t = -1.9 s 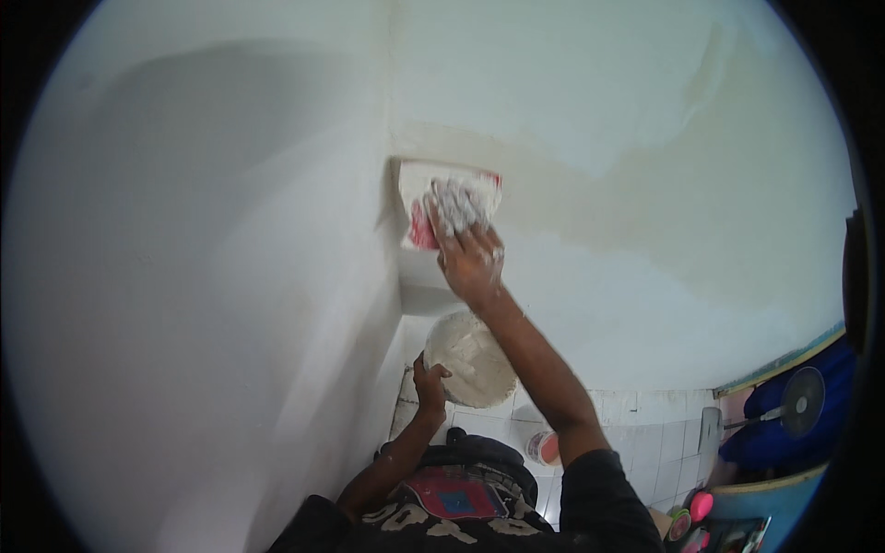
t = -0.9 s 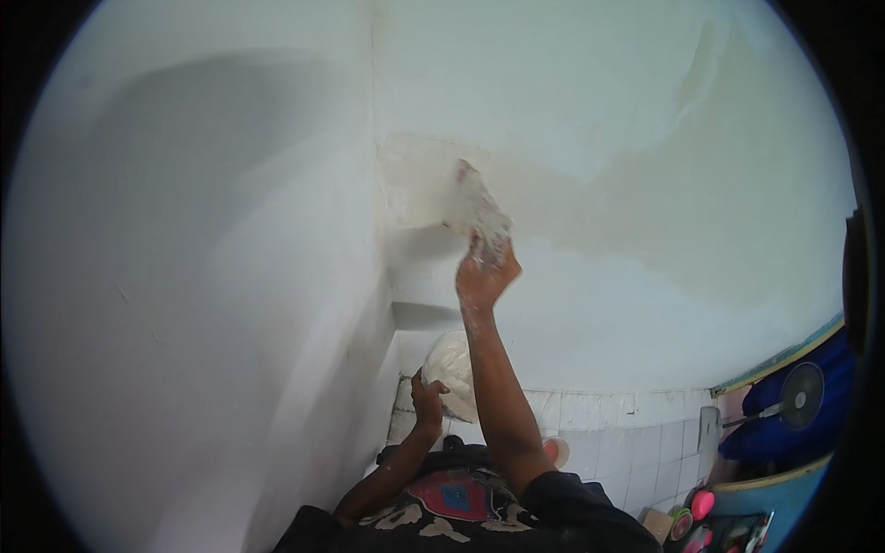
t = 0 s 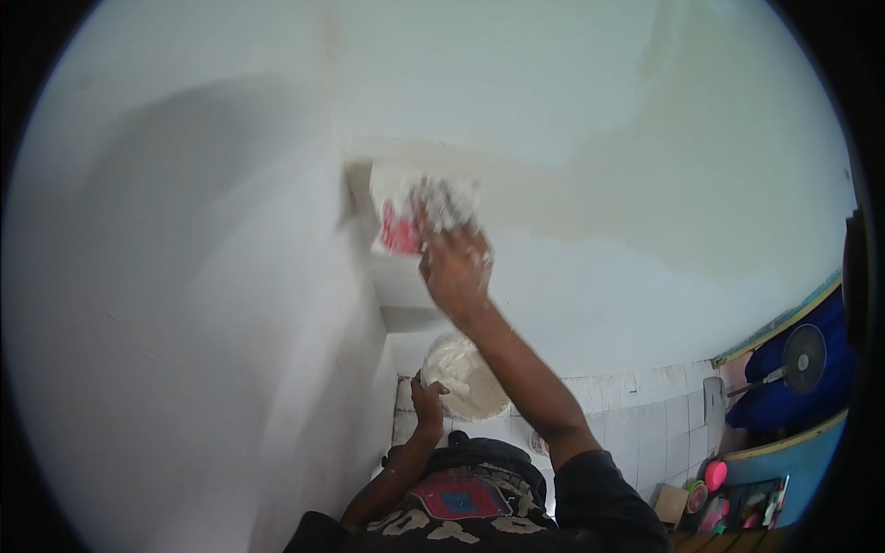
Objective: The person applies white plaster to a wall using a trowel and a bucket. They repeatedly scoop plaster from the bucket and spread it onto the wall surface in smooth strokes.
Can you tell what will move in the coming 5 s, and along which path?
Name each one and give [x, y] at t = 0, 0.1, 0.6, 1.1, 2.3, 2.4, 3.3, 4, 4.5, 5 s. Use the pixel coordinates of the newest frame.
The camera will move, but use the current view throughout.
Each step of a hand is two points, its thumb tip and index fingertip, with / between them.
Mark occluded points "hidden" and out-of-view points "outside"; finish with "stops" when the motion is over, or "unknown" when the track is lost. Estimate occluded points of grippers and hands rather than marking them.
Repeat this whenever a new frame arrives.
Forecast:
red plaster-covered trowel: [419, 210] [443, 157] [438, 290] [469, 361] [536, 227] [525, 224] [571, 96] [538, 180] [501, 190] [720, 63]
bucket of white plaster: [466, 376] [467, 376] [462, 373] [471, 364] [483, 364] [478, 364] [489, 370] [480, 376] stops
left hand: [442, 391]/[428, 371] [444, 389]/[429, 369] [436, 386]/[428, 363] [437, 382]/[434, 355] [439, 380]/[446, 358] [435, 380]/[439, 358] [450, 385]/[450, 365] [445, 390]/[442, 372] [446, 387]/[441, 367] [449, 382]/[442, 362]
right hand: [428, 251]/[420, 194] [441, 205]/[440, 149] [455, 315]/[451, 293] [488, 376]/[481, 354] [536, 269]/[529, 219] [534, 258]/[533, 216] [559, 134]/[554, 66] [522, 214]/[529, 161] [515, 213]/[525, 180] [716, 90]/[723, 65]

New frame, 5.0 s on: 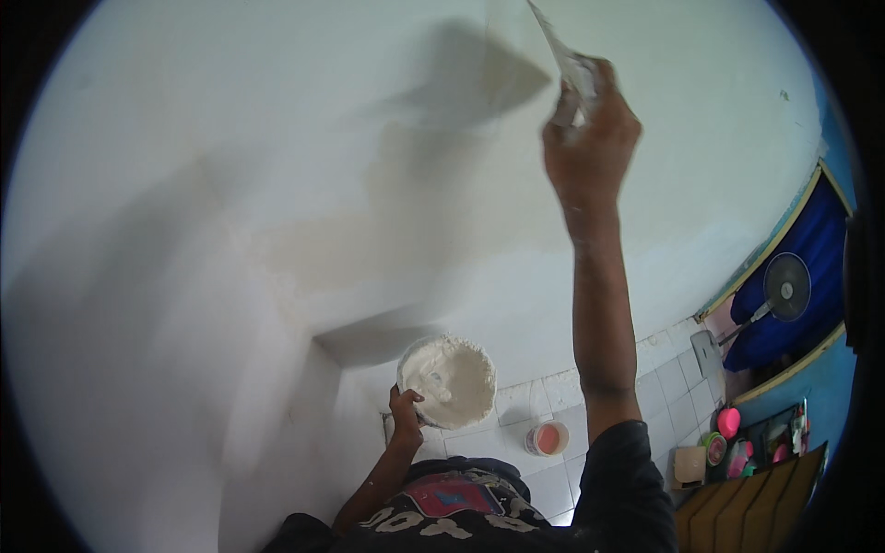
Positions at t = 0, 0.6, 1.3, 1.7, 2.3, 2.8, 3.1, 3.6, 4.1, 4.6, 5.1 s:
red plaster-covered trowel: [566, 58] [439, 256] [568, 63] [462, 329] [505, 237] [508, 118] [465, 124] outside [495, 67] [497, 35] [480, 116]
right hand: [567, 85]/[569, 59] [451, 280]/[442, 258] [575, 90]/[562, 41] [478, 348]/[470, 324] [528, 263]/[520, 237] [505, 175]/[496, 108] [495, 152]/[479, 111] [556, 15]/outside [505, 114]/[484, 69] [545, 44]/[518, 25] outside

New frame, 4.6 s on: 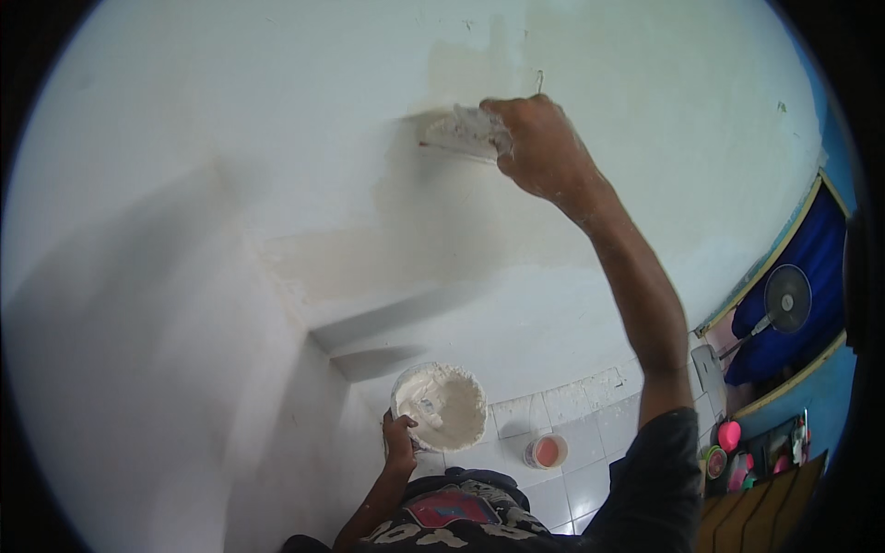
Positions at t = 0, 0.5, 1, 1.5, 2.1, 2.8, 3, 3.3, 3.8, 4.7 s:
red plaster-covered trowel: [463, 134] [452, 202] [443, 257] [456, 29] [445, 279] [459, 264] [435, 272] [447, 152] [468, 119] [477, 174]
right hand: [504, 140]/[482, 122] [523, 34]/[507, 9] [467, 284]/[457, 259] [483, 47]/[477, 26] [451, 308]/[437, 280] [462, 294]/[451, 261] [463, 290]/[449, 265] [476, 156]/[472, 144] [467, 168]/[464, 130] [480, 217]/[472, 167]

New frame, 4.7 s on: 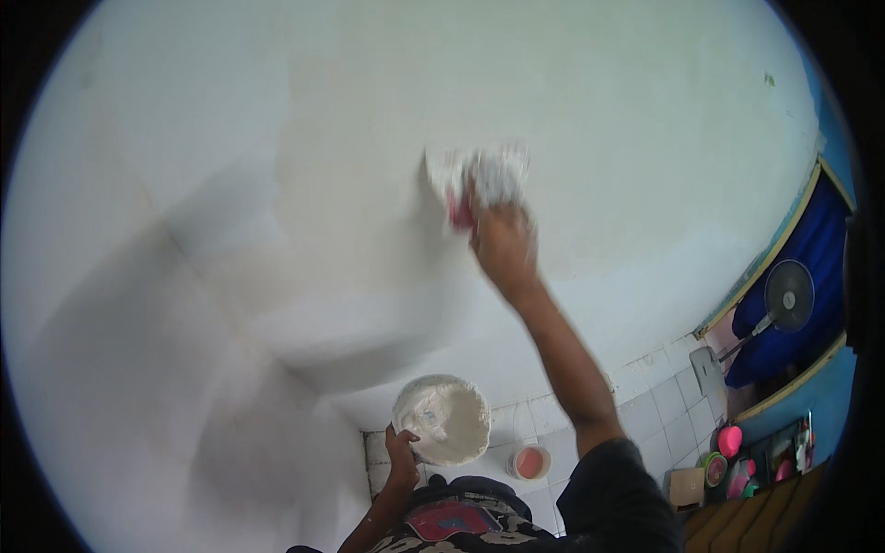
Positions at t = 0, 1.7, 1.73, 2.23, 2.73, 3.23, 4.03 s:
red plaster-covered trowel: [474, 180] [440, 411] [442, 419] [463, 393] [440, 403] [442, 401] [378, 274]
right hand: [478, 226]/[468, 172] [461, 440]/[453, 414] [463, 437]/[456, 412] [467, 413]/[466, 387] [461, 423]/[451, 399] [451, 414]/[446, 396] [380, 307]/[362, 273]

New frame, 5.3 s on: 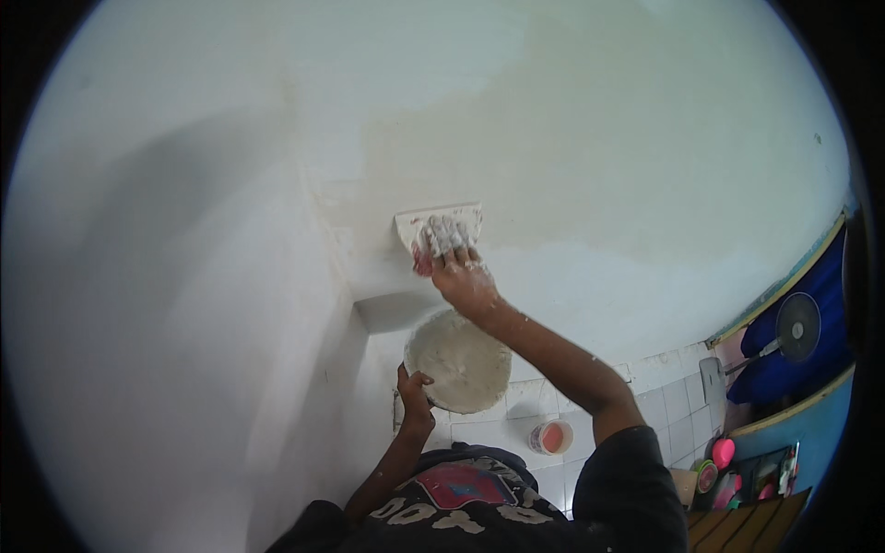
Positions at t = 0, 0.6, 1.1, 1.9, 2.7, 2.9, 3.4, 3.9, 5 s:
red plaster-covered trowel: [438, 235] [437, 2] [490, 156] hidden [469, 197] [554, 56] [492, 330] [484, 347] [439, 207]
right hand: [442, 262]/[432, 236] [470, 12]/[460, 2] [489, 192]/[491, 151] outside [503, 221]/[486, 200] [555, 76]/[560, 45] [521, 349]/[513, 308] [488, 365]/[477, 339] [450, 250]/[436, 207]

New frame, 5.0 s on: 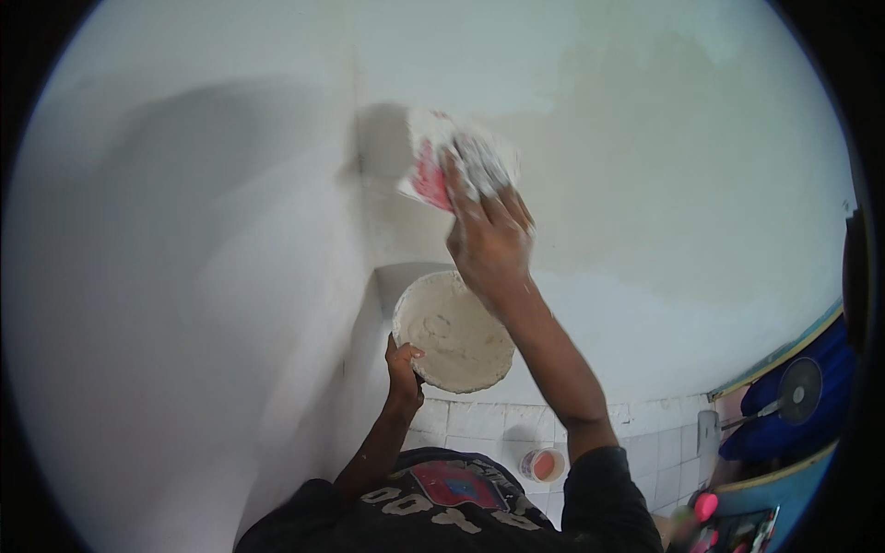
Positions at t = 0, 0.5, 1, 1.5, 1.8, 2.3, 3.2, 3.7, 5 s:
red plaster-covered trowel: [455, 162] [420, 190] [410, 115] [416, 55] [415, 176] [377, 193] [412, 90] [381, 231] [427, 133]
right hand: [461, 210]/[452, 158] [420, 220]/[415, 186] [422, 134]/[432, 127] [420, 103]/[410, 54] [405, 214]/[399, 195] [405, 220]/[393, 188] [411, 142]/[396, 120] [403, 247]/[392, 238] [430, 187]/[427, 123]

